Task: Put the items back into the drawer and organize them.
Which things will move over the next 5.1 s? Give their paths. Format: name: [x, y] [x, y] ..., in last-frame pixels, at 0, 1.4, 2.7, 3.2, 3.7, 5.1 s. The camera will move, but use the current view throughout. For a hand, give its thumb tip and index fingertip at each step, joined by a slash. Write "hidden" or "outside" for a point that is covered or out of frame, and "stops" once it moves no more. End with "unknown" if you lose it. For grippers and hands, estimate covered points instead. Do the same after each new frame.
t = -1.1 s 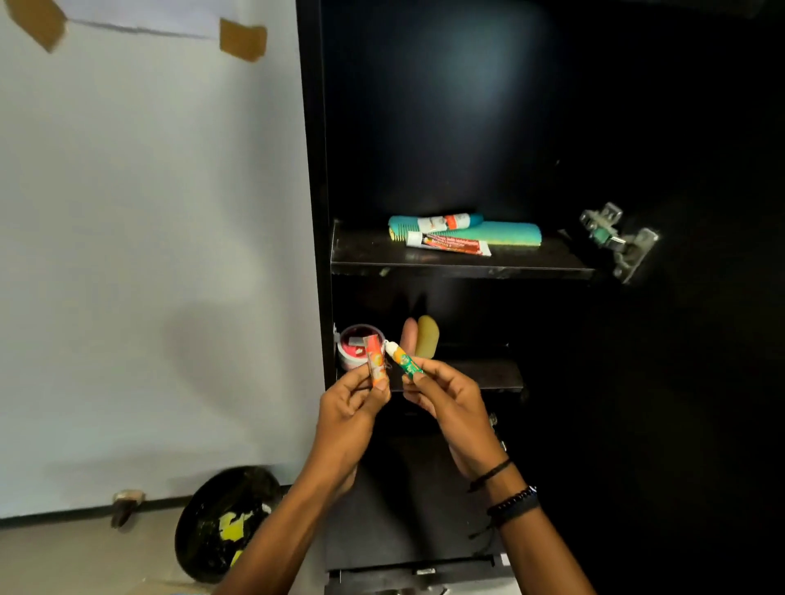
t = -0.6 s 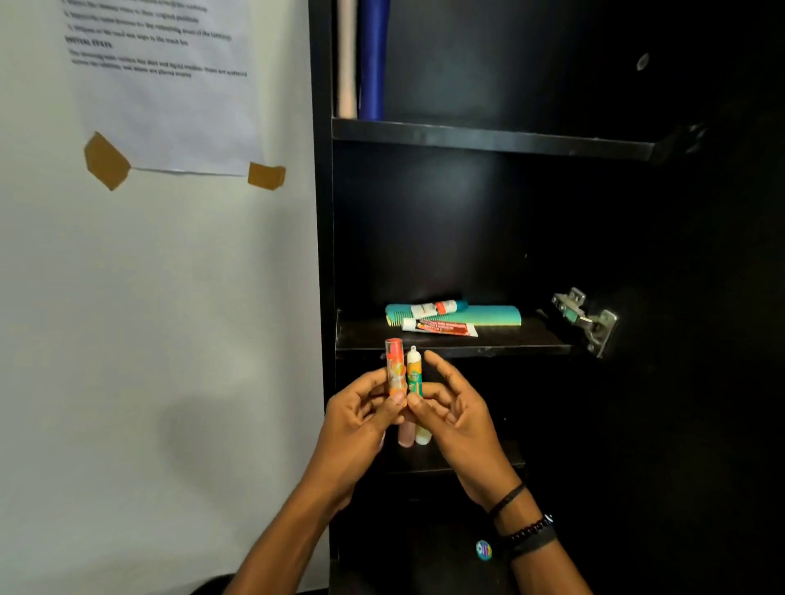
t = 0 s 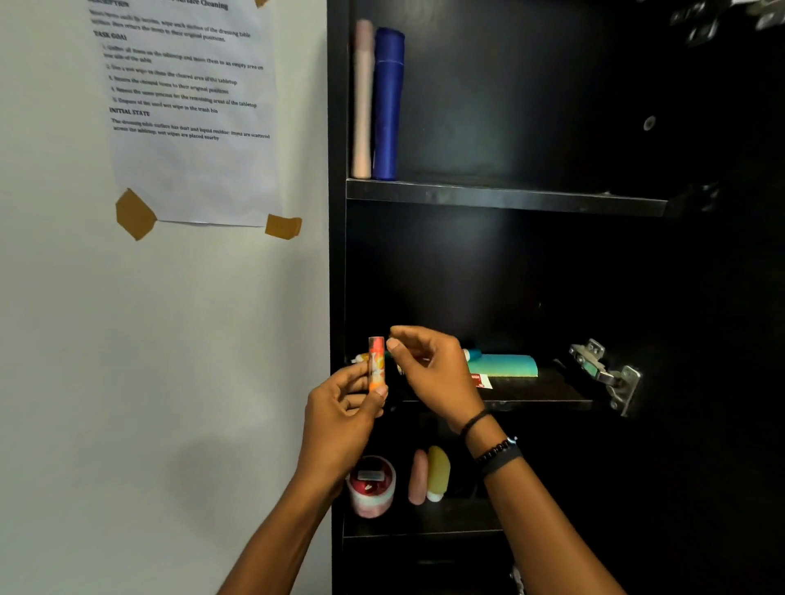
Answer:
orange-red lip balm stick: [377, 364] [414, 149] hidden hidden hidden hidden
left hand: [385, 384]/[374, 357] [376, 209]/[373, 170] [415, 517]/[416, 468] outside outside [373, 586]/[368, 549]
right hand: [390, 342]/[387, 330] [399, 150]/[415, 154] [450, 491]/[455, 462] outside outside [428, 427]/[440, 401]

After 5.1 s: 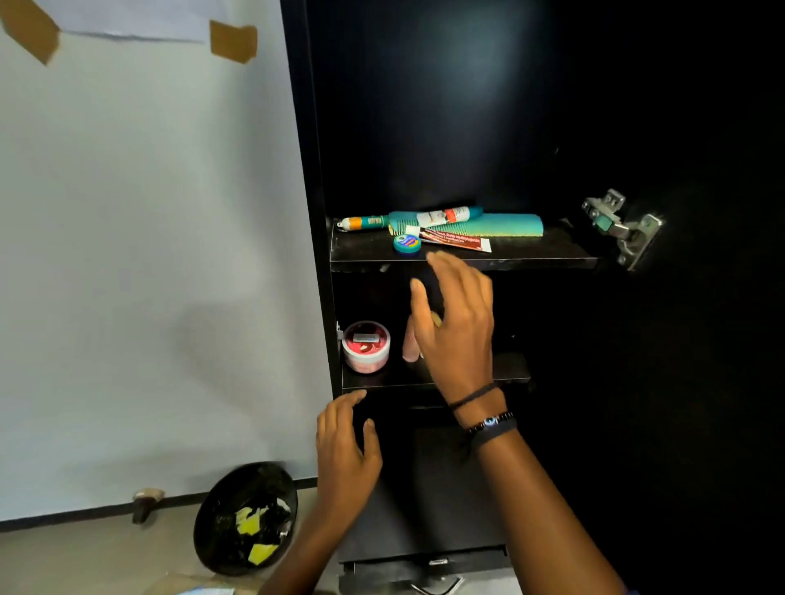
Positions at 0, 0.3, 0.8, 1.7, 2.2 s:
black cabinet door with mirror front: [693, 356] [693, 356] outside [503, 426] [337, 330]
left hand: [369, 421]/[364, 394] [387, 436]/[383, 402] [438, 545]/[429, 496] [400, 522]/[381, 483] [330, 395]/[299, 375]
right hand: [420, 284]/[433, 257] [480, 403]/[502, 373] outside [372, 563]/[384, 571] [325, 475]/[341, 476]

